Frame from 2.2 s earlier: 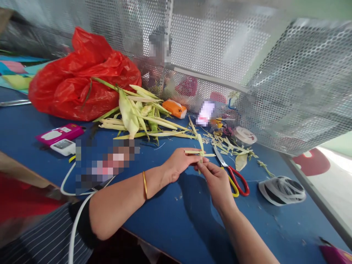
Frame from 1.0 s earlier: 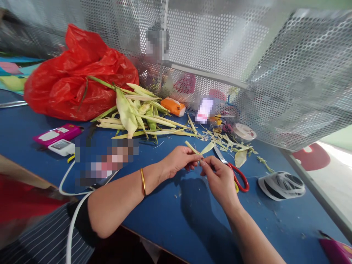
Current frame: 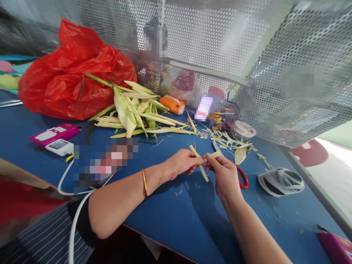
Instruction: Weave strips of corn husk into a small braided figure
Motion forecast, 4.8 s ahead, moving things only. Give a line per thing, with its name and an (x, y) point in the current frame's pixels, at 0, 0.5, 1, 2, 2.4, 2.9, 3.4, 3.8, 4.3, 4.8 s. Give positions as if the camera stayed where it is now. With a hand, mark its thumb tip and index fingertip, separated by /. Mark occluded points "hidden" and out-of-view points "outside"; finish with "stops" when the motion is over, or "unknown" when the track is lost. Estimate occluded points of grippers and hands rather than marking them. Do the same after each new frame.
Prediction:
cross-shaped woven corn husk figure: (200, 161) (201, 168) (201, 173) (199, 160) (197, 146) (198, 150) (197, 147) (198, 151) (198, 152) (199, 160)
left hand: (209, 161)/(204, 169) (209, 170)/(204, 176) (208, 173)/(197, 179) (208, 159)/(208, 162) (203, 149)/(201, 144) (203, 153)/(202, 148) (200, 148)/(202, 147) (205, 153)/(201, 157) (203, 146)/(203, 158) (209, 156)/(203, 164)
right hand: (206, 153)/(205, 160) (204, 155)/(203, 153) (204, 156)/(206, 162) (211, 150)/(208, 153) (205, 153)/(202, 158) (197, 160)/(195, 169) (205, 153)/(200, 163) (200, 156)/(200, 166) (208, 151)/(205, 163) (204, 153)/(204, 159)

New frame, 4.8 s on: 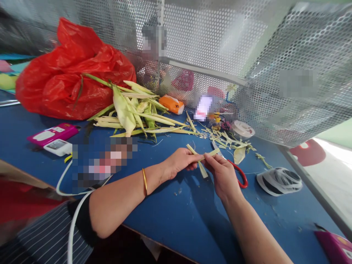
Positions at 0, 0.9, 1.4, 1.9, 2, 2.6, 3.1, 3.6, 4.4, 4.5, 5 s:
cross-shaped woven corn husk figure: (199, 160) (203, 151) (203, 151) (197, 148) (199, 149) (199, 155) (199, 155) (199, 155) (200, 158) (198, 154) (194, 146)
left hand: (208, 156)/(203, 164) (200, 143)/(204, 151) (198, 147)/(200, 151) (197, 148)/(197, 150) (196, 147)/(199, 150) (205, 154)/(203, 155) (206, 153)/(206, 156) (204, 152)/(205, 155) (202, 159)/(203, 159) (200, 155)/(201, 154) (196, 148)/(195, 146)
right hand: (204, 153)/(204, 158) (202, 154)/(200, 152) (204, 153)/(203, 152) (201, 155)/(204, 155) (201, 155)/(202, 156) (201, 159)/(197, 159) (201, 157)/(198, 160) (201, 159)/(197, 158) (206, 153)/(203, 157) stops

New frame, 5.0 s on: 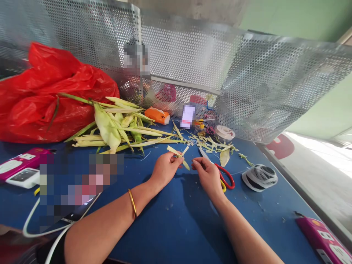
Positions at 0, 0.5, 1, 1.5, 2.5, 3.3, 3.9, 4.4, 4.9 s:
cross-shaped woven corn husk figure: (181, 155) (183, 159) (179, 158) (175, 159) hidden hidden hidden (166, 166) (166, 166)
thin pale corn husk strip: hidden hidden hidden (216, 153) (187, 162) (183, 162) (184, 158) stops
left hand: (183, 157)/(183, 155) (188, 164)/(186, 158) (181, 160)/(182, 158) (177, 161)/(179, 158) (191, 161)/(187, 164) (180, 149)/(179, 157) (174, 143)/(175, 153) stops
right hand: (194, 160)/(192, 163) (225, 148)/(220, 148) (225, 146)/(220, 145) (215, 152)/(216, 147) (189, 169)/(188, 176) (189, 170)/(190, 177) (197, 163)/(197, 170) (198, 163)/(198, 172) (199, 162)/(199, 174)

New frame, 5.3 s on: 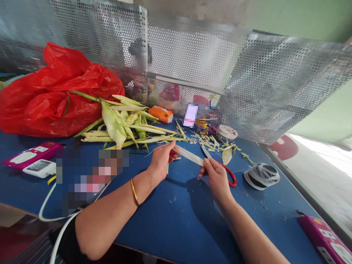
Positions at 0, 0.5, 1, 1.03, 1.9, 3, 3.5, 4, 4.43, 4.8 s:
thin pale corn husk strip: (189, 155) (192, 151) (190, 178) (189, 178) (187, 181) (179, 169) (173, 156) (176, 159) (173, 161) (173, 162)
red and yellow handled scissors: (214, 163) (214, 163) (214, 163) (214, 163) (214, 163) (213, 156) (207, 165) (204, 169) (207, 164) (197, 168)
left hand: (179, 140)/(177, 149) (170, 135)/(169, 138) (201, 168)/(198, 170) (201, 169)/(198, 171) (203, 170)/(198, 177) (190, 157)/(187, 163) (180, 146)/(181, 150) (187, 152)/(185, 156) (185, 149)/(184, 152) (185, 146)/(183, 152)
right hand: (203, 157)/(202, 169) (208, 155)/(207, 168) (200, 166)/(202, 175) (200, 166)/(202, 175) (199, 162)/(200, 172) (212, 165)/(213, 155) (202, 176)/(202, 162) (199, 178)/(195, 167) (200, 172)/(199, 165) (195, 174)/(196, 169)

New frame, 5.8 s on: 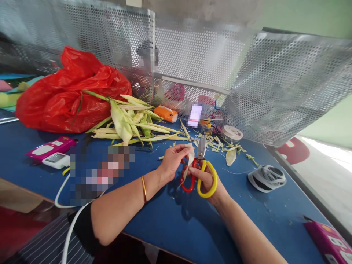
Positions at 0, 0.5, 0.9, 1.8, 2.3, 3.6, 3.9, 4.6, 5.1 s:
thin pale corn husk strip: (190, 158) (185, 155) (184, 156) (197, 166) (200, 165) (187, 145) (189, 149) (185, 144) (185, 146)
red and yellow handled scissors: (200, 161) (201, 163) (210, 159) (229, 153) (226, 155) (212, 165) (208, 166) stops
left hand: (193, 148)/(192, 150) (186, 139)/(183, 142) (183, 141)/(181, 140) (207, 175)/(200, 166) (194, 167)/(200, 166) (184, 147)/(185, 151) (186, 152)/(187, 155) (182, 146)/(185, 150) (182, 147)/(183, 148)
right hand: (190, 168)/(189, 164) (190, 170)/(189, 162) (198, 167)/(199, 157) (214, 164)/(214, 150) (214, 163)/(213, 152) (205, 175)/(206, 166) (202, 176)/(202, 164) (202, 173)/(202, 167) (200, 171)/(200, 170)

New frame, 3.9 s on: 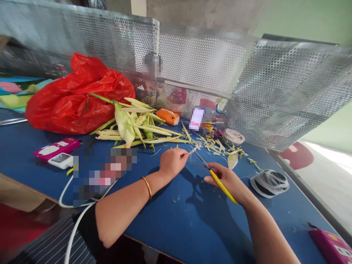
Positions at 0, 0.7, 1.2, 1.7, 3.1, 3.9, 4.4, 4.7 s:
thin pale corn husk strip: (191, 152) (187, 147) (187, 149) (187, 144) (189, 149) (192, 158) (196, 163) (195, 162)
red and yellow handled scissors: (209, 169) (210, 169) (207, 169) (208, 168) (208, 169) (226, 162) (223, 161) (223, 161)
left hand: (188, 154)/(189, 158) (184, 149)/(187, 153) (184, 149)/(185, 151) (183, 146)/(185, 148) (186, 149)/(189, 153) (194, 157)/(192, 161) (199, 162)/(196, 167) (196, 162)/(194, 165)
right hand: (203, 179)/(203, 167) (203, 175)/(203, 170) (202, 174)/(201, 173) (199, 175)/(201, 169) (198, 173)/(199, 173) (226, 167)/(230, 164) (185, 157)/(179, 150) (206, 149)/(204, 145)

